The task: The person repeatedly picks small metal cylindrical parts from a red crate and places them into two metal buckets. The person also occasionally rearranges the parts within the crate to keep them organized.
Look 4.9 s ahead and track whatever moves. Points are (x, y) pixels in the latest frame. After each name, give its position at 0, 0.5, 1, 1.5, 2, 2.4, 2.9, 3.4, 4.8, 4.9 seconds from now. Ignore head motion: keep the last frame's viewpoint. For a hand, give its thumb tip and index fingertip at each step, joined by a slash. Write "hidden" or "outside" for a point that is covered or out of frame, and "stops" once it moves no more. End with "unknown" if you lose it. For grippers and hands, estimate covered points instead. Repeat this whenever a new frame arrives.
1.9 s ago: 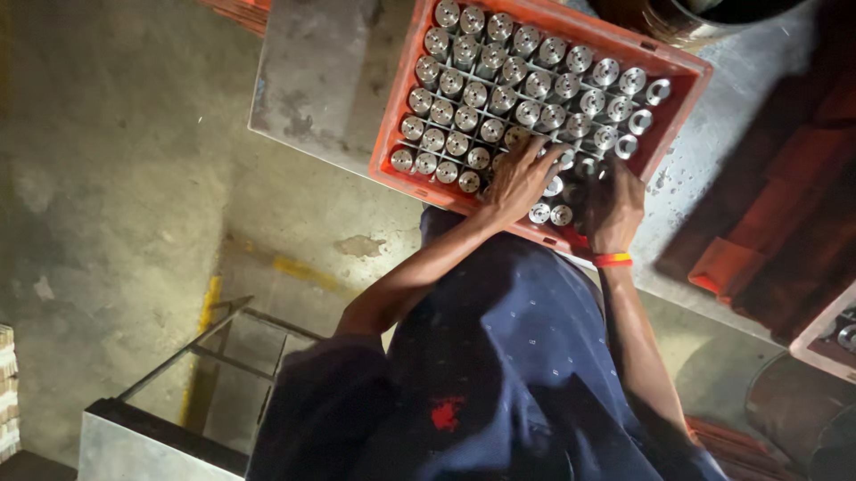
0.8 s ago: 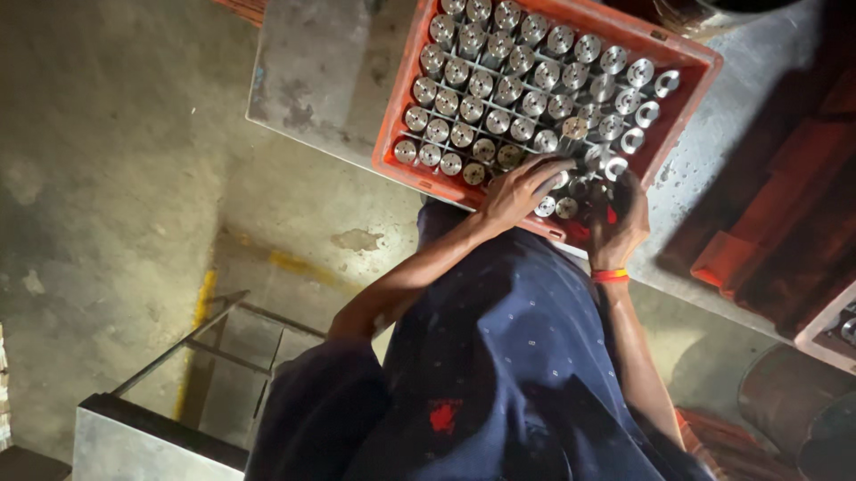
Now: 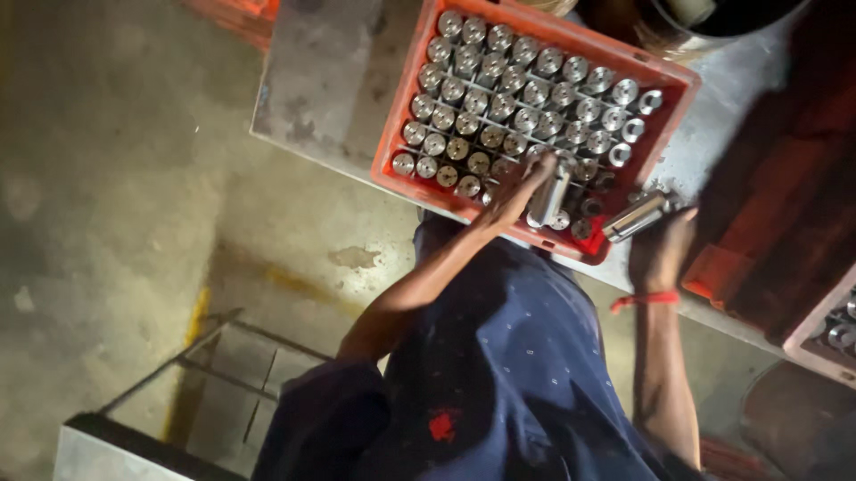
shiny metal cylinder: (550, 194) (567, 201) hidden hidden hidden hidden hidden hidden hidden hidden
shiny metal cylinder: (638, 215) (589, 212) hidden hidden hidden hidden hidden hidden hidden hidden
shiny metal cylinder: hidden (595, 144) (592, 143) (601, 161) (592, 150) hidden hidden hidden hidden hidden
shiny metal cylinder: (582, 230) (595, 233) (609, 236) (624, 240) (594, 233) (581, 227) stops
shiny metal cylinder: hidden hidden hidden hidden hidden (624, 123) (636, 107) (629, 119) hidden hidden
shiny metal cylinder: hidden hidden hidden hidden hidden hidden (620, 155) (611, 171) hidden hidden
left hand: (553, 171)/(543, 156) (536, 220)/(556, 192) (604, 179)/(599, 176) (611, 145)/(602, 163) (595, 173)/(610, 160) (640, 121)/(632, 106) (666, 108)/(646, 90) (647, 111)/(649, 100) (406, 155)/(407, 147) (411, 156)/(413, 147)
right hand: (639, 202)/(658, 191) (583, 229)/(593, 210) (582, 211)/(595, 199) (607, 233)/(618, 218) (586, 229)/(603, 206) (628, 144)/(635, 120) (628, 157)/(637, 141) (595, 174)/(623, 155) (714, 137)/(673, 127) (668, 136)/(657, 129)

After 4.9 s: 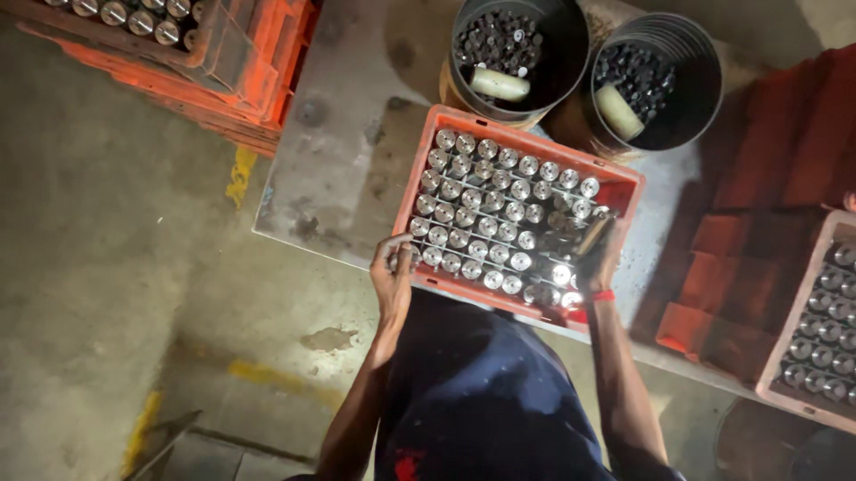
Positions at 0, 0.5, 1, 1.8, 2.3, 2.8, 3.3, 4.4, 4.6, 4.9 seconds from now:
handful of small black caps: hidden hidden hidden (517, 62) (535, 46) (530, 43) (553, 69) (455, 257) (446, 259) (411, 250)
left hand: (406, 246)/(407, 238) (397, 243)/(397, 236) (428, 230)/(401, 206) (419, 236)/(404, 225) (407, 232)/(394, 219) (389, 217)/(370, 206) (386, 213)/(371, 207) (453, 236)/(474, 236) (445, 234)/(466, 231) (395, 237)/(415, 224)
right hand: (620, 220)/(609, 213) (596, 232)/(618, 207) (531, 168)/(556, 135) (492, 53)/(501, 45) (547, 3)/(531, 12) outside/(508, 7) (561, 22)/(548, 35) (425, 242)/(431, 239) (428, 242)/(433, 237) (453, 241)/(462, 230)

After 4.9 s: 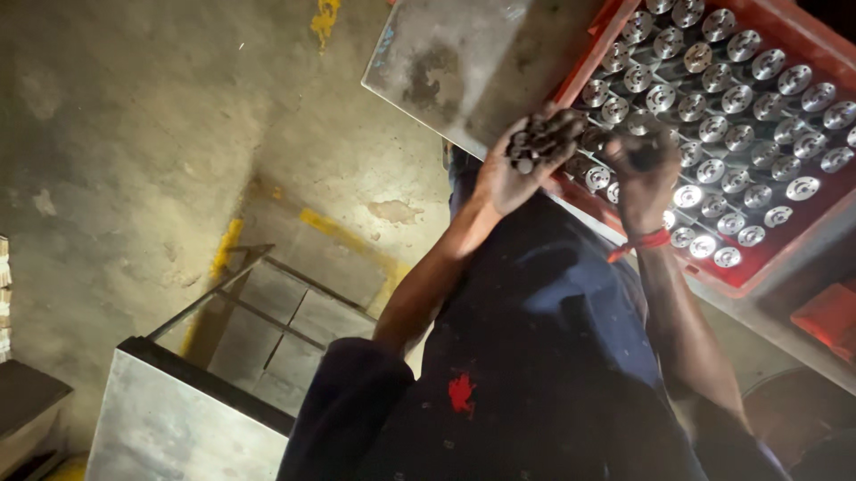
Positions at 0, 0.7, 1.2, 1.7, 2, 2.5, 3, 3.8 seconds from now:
handful of small black caps: (540, 142) (532, 144) (557, 159) (529, 155) (542, 161) (566, 169) (549, 155) (541, 163)
left hand: (524, 121)/(555, 109) (515, 122)/(545, 109) (552, 140)/(569, 136) (519, 126)/(539, 130) (541, 132)/(553, 144) (578, 147)/(585, 151) (548, 125)/(560, 135) (544, 133)/(555, 141)
right hand: (604, 143)/(621, 131) (576, 154)/(586, 147) (577, 181)/(584, 169) (579, 179)/(582, 168) (580, 161)/(588, 152) (575, 186)/(586, 172) (606, 188)/(617, 178) (564, 165)/(580, 155)

